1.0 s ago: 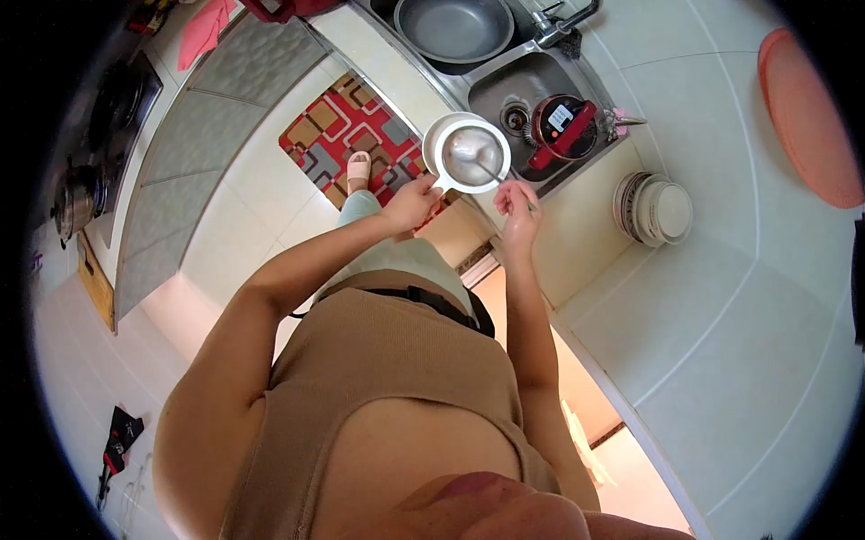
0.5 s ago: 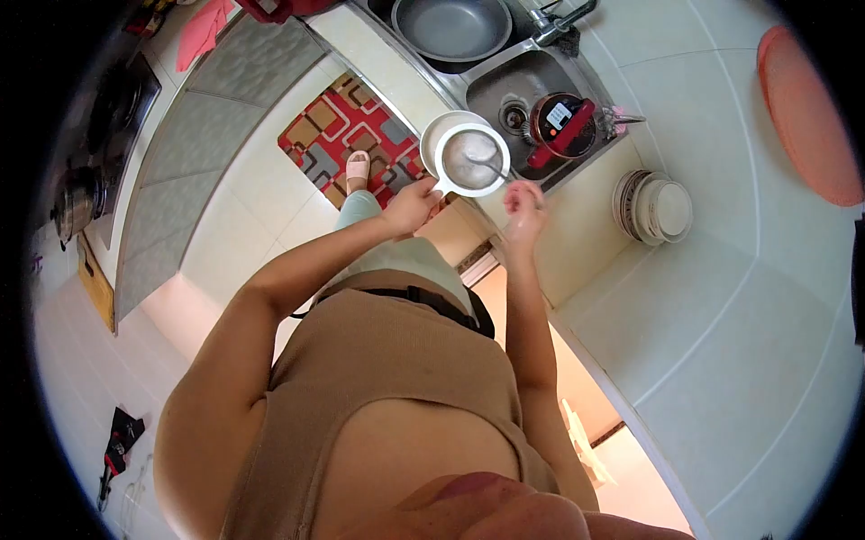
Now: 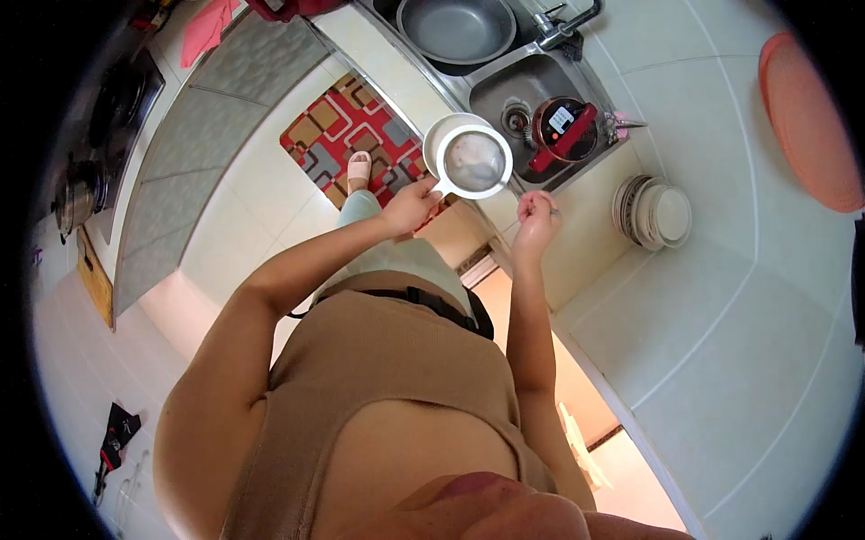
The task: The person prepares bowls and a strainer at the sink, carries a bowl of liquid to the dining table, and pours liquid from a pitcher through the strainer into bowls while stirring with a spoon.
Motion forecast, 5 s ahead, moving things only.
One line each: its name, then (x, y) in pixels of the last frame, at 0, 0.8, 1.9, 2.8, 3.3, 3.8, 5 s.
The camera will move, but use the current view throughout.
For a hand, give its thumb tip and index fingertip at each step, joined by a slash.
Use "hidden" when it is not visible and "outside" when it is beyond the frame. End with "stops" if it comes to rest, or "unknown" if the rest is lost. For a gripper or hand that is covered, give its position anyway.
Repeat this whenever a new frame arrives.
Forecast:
metal spoon: (506, 185) (476, 184) (479, 184) (475, 193) (468, 198) (465, 198) hidden
red metal pitcher: (291, 5) (291, 5) (291, 5) outside (372, 64) (437, 137) (470, 149)
left hand: (438, 194)/(441, 200) (442, 188)/(444, 193) (442, 201)/(444, 198) outside (323, 47)/(327, 37) (412, 128)/(406, 101) (471, 141)/(473, 99)
right hand: (537, 192)/(527, 194) (497, 237)/(489, 214) (458, 205)/(449, 203) (454, 201)/(447, 198) (462, 204)/(454, 202) (463, 203)/(460, 200) (469, 209)/(469, 202)

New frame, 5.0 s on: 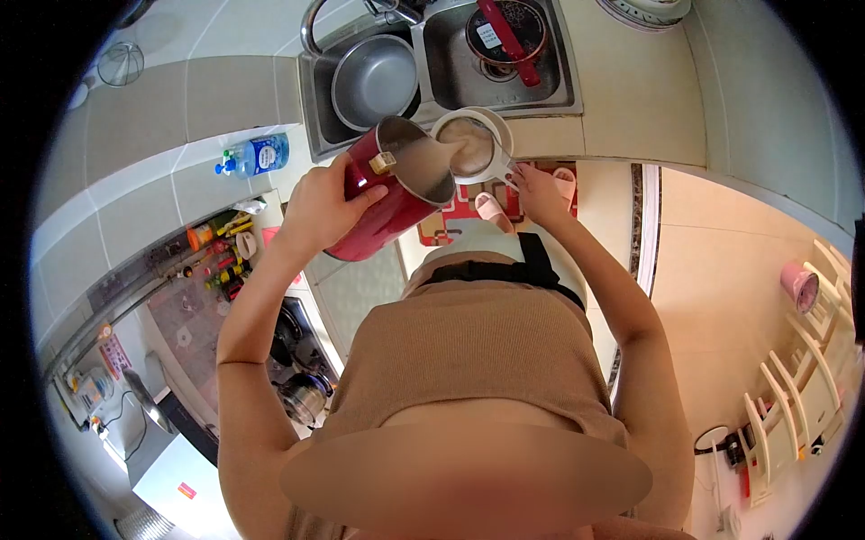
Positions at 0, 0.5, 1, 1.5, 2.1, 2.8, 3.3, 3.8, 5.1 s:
metal spoon: hidden hidden hidden hidden (517, 157) (505, 158) (512, 157) (507, 157) (481, 158)
red metal pitcher: (392, 188) (396, 191) (393, 191) (362, 206) (267, 215) (254, 202) (270, 200) stops
left hand: (381, 187)/(355, 167) (384, 188)/(356, 167) (378, 190)/(350, 175) (348, 222)/(336, 206) (270, 237)/(263, 228) (268, 214)/(262, 215) (311, 211)/(315, 216) (493, 187)/(501, 182) (486, 191)/(494, 185)
right hand: (516, 178)/(513, 173) (513, 175)/(511, 174) (513, 177)/(511, 174) (512, 176)/(510, 172) (512, 180)/(508, 184) (496, 196)/(496, 194) (506, 188)/(502, 188) (503, 183)/(499, 181) (512, 159)/(495, 152)

